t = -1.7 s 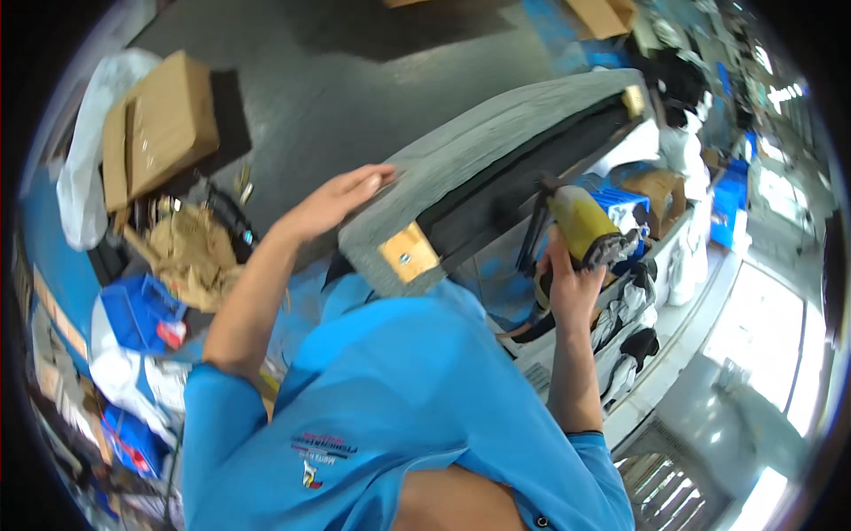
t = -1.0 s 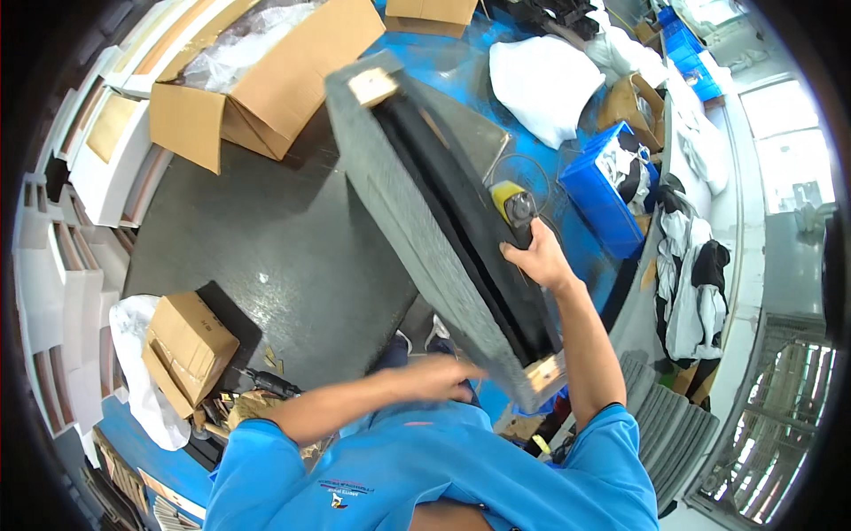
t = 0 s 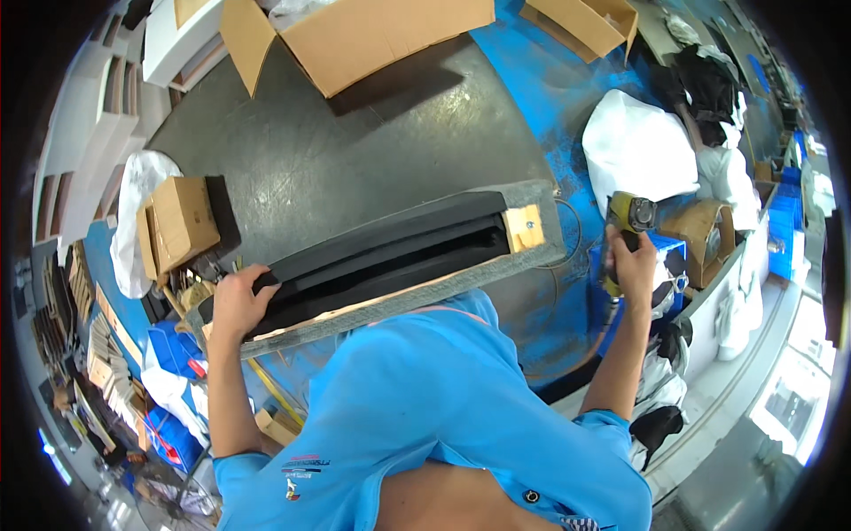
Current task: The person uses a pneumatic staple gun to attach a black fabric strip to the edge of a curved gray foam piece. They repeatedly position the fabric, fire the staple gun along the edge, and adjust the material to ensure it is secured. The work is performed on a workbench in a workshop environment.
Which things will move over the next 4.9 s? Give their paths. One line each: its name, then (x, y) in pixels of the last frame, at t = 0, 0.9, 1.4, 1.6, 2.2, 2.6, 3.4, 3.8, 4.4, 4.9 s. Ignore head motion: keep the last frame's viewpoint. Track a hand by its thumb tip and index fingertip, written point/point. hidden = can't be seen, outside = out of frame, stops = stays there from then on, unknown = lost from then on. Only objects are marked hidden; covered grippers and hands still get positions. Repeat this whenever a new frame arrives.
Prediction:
gray upholstered curved panel: (383, 265) (377, 262) (368, 259) (370, 258) (371, 257) (350, 265) (383, 244) (390, 239) (391, 256) (388, 253)
yellow pneumatic staple gun: (626, 232) (564, 247) (568, 245) (568, 246) (534, 239) (522, 250) (521, 152) (526, 159) (475, 158) (435, 221)
left hand: (275, 286)/(270, 269) (476, 209)/(478, 201) (462, 218)/(472, 196) (460, 214)/(473, 200) (464, 232)/(476, 209) (418, 241)/(427, 208) (347, 256)/(339, 234) (360, 227)/(365, 200) (375, 237)/(388, 205) (381, 243)/(388, 222)
right hand: (610, 230)/(613, 232) (547, 246)/(545, 259) (545, 246)/(547, 254) (545, 245)/(544, 254) (511, 248)/(512, 249) (498, 264)/(498, 261) (502, 164)/(502, 162) (503, 170)/(505, 169) (459, 178)/(469, 183) (421, 243)/(428, 244)

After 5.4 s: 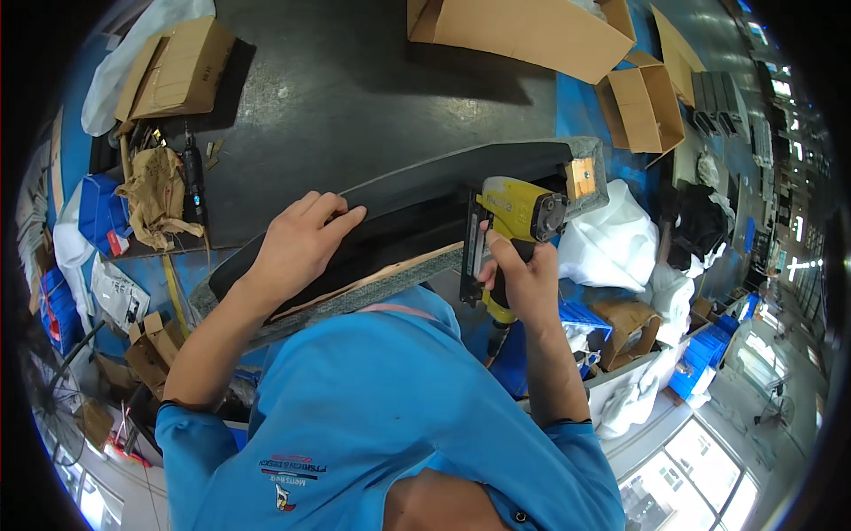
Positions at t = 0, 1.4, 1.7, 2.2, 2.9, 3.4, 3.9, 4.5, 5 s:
gray upholstered curved panel: (406, 223) (304, 239) (232, 271) (224, 278) (193, 277) (192, 281) (164, 293) (315, 274) (422, 176)
yellow pneumatic staple gun: (513, 232) (396, 266) (409, 270) (377, 276) (326, 298) (294, 310) (267, 319) (507, 330) (510, 243)
left hand: (340, 231)/(363, 203) (347, 258)/(363, 239) (277, 270)/(294, 247) (288, 281)/(297, 262) (255, 281)/(257, 260) (258, 290)/(261, 274) (258, 316)/(253, 300) (266, 242)/(272, 221) (206, 200)/(213, 177)
right hand: (488, 234)/(480, 230) (384, 284)/(388, 281) (390, 277)/(390, 267) (365, 288)/(366, 276) (319, 312)/(322, 298) (294, 326)/(303, 323) (270, 338)/(280, 326) (492, 321)/(490, 330) (501, 243)/(505, 237)

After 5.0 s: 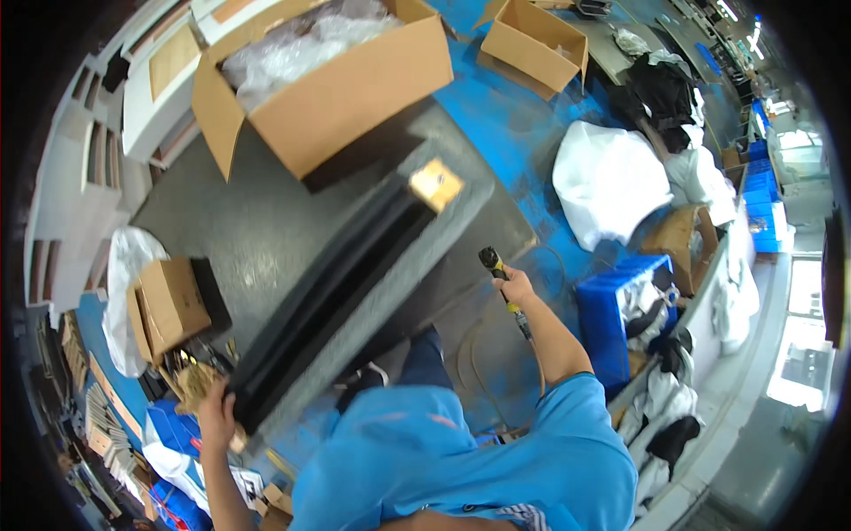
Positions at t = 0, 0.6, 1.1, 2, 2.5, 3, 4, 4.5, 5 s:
gray upholstered curved panel: (352, 299) (401, 290) (385, 291) (364, 278) (370, 337) (377, 331) stops
yellow pneumatic staple gun: (500, 276) (493, 250) (493, 250) (493, 250) (493, 250) (493, 250) (493, 250) hidden hidden
black fabric strip: hidden hidden outside outside outside outside (382, 510) (382, 338) (373, 351)
left hand: (229, 398)/(225, 380) (286, 364)/(276, 323) (347, 309)/(355, 267) (288, 388)/(290, 360) (362, 411)/(359, 398) (491, 526)/(511, 519) (275, 488)/(270, 479) (231, 423)/(225, 426) (493, 294)/(466, 230)
right hand: (494, 281)/(495, 272) (454, 302)/(455, 311) (439, 479)/(433, 481) outside outside outside (543, 333)/(544, 338) (472, 227)/(489, 217) (486, 222)/(492, 202)

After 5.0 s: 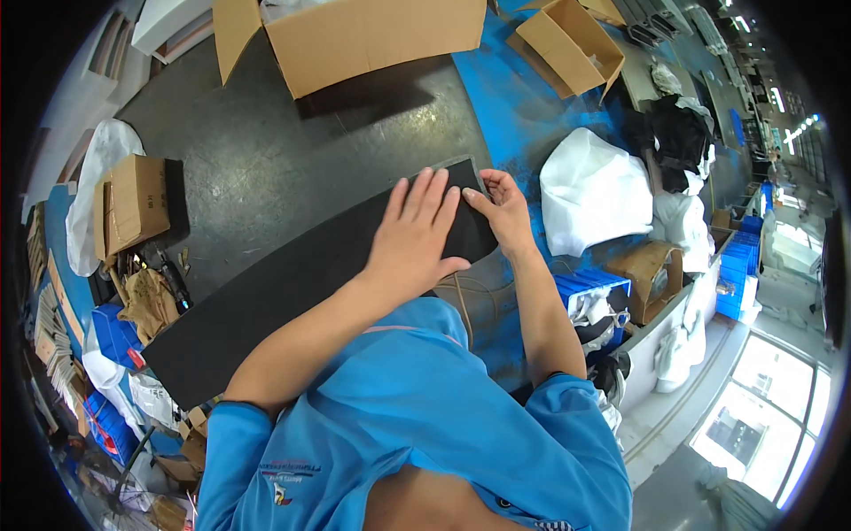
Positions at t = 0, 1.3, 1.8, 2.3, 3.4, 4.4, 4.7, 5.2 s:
yellow pneumatic staple gun: hidden (459, 198) (544, 159) (502, 163) (501, 183) (289, 370) (261, 382) (205, 408)
black fabric strip: (319, 285) (385, 193) (353, 251) (330, 273) (324, 285) (182, 375) (182, 375) (140, 387)
left hand: (451, 262)/(444, 192) (473, 268)/(463, 207) (479, 252)/(471, 187) (483, 250)/(472, 186) (484, 248)/(467, 193) (175, 342)/(160, 342) (172, 342)/(158, 337) (175, 342)/(168, 338)
right hand: (465, 191)/(478, 175) (445, 214)/(461, 213) (544, 190)/(526, 162) (529, 171)/(486, 145) (495, 191)/(497, 200) (322, 347)/(324, 326) (291, 367)/(295, 350) (230, 404)/(231, 387)

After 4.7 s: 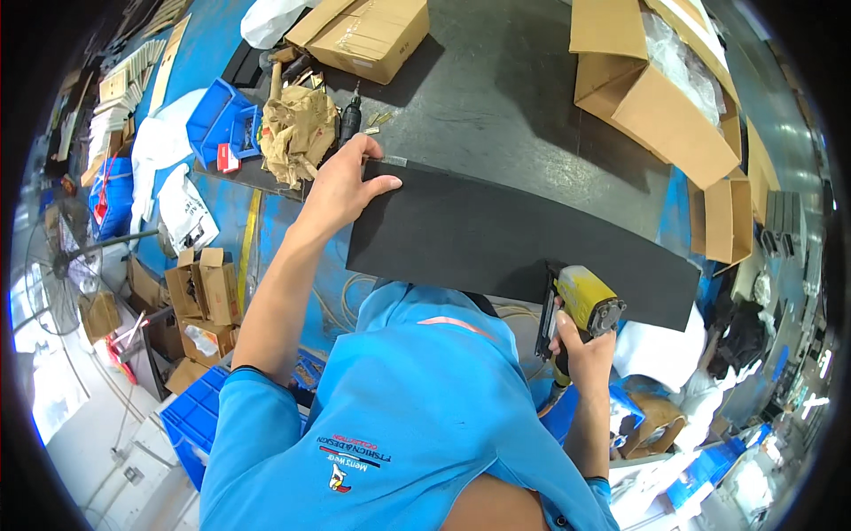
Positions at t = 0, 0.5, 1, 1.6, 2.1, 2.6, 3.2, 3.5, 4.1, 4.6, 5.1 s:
yellow pneumatic staple gun: (577, 312) (480, 296) (449, 217) (437, 211) (485, 255) (668, 316) (681, 268) (672, 276) (672, 276) (672, 276) (678, 279)
black fabric strip: (521, 243) (511, 240) (495, 229) (501, 219) (486, 223) (510, 252) (511, 233) (494, 217) (490, 225) (489, 221) (500, 230)
left hand: (395, 184)/(375, 163) (403, 187)/(389, 175) (404, 195)/(390, 179) (404, 196)/(390, 178) (407, 198)/(402, 175) (380, 262)/(403, 255) (393, 249)/(409, 214) (385, 234)/(399, 215) (371, 251)/(395, 238) (379, 250)/(403, 237) (373, 255)/(399, 242)
right hand: (559, 314)/(562, 301) (465, 305)/(474, 288) (441, 228)/(443, 230) (426, 223)/(426, 235) (476, 260)/(483, 261) (656, 310)/(658, 311) (640, 260)/(663, 244) (513, 263)/(518, 235) (500, 269)/(494, 247) (457, 266)/(455, 249) (639, 271)/(672, 266)

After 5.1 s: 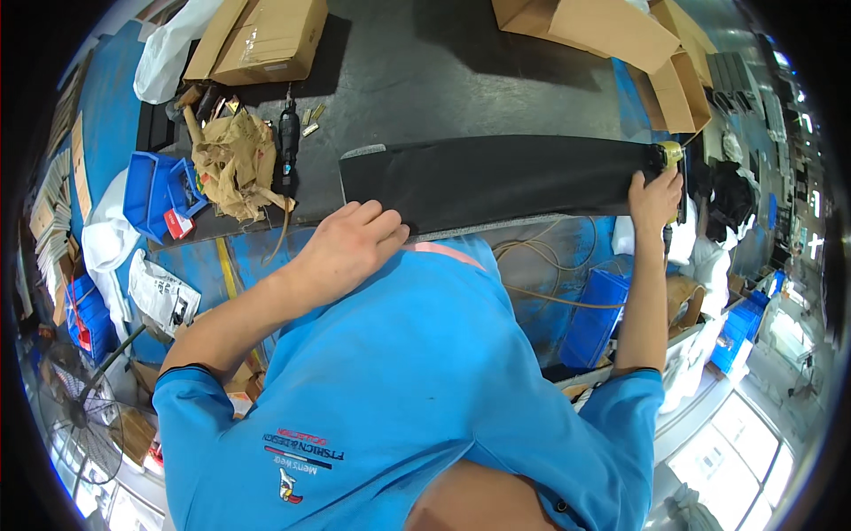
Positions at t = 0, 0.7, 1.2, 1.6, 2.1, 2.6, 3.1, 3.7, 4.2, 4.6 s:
yellow pneumatic staple gun: (669, 170) (559, 245) (468, 272) (446, 275) (585, 198) (546, 174) stops
black fabric strip: (499, 179) (501, 181) (488, 182) (483, 181) (484, 177) (436, 187) (457, 189) (450, 183) stops
left hand: (380, 255)/(402, 230) (384, 254)/(405, 234) (393, 257)/(400, 245) (386, 265)/(389, 252) (381, 268)/(390, 253) (376, 235)/(358, 233) (387, 226)/(365, 231) (387, 218)/(383, 230) (381, 227)/(363, 236) (377, 237)/(375, 195)
right hand: (628, 172)/(657, 158) (554, 253)/(550, 263) (445, 282)/(447, 288) (422, 286)/(423, 294) (564, 242)/(582, 191) (567, 174)/(558, 128) (376, 161)/(350, 161) (367, 160)/(361, 146) (366, 163)/(361, 146) (434, 96)/(444, 88)

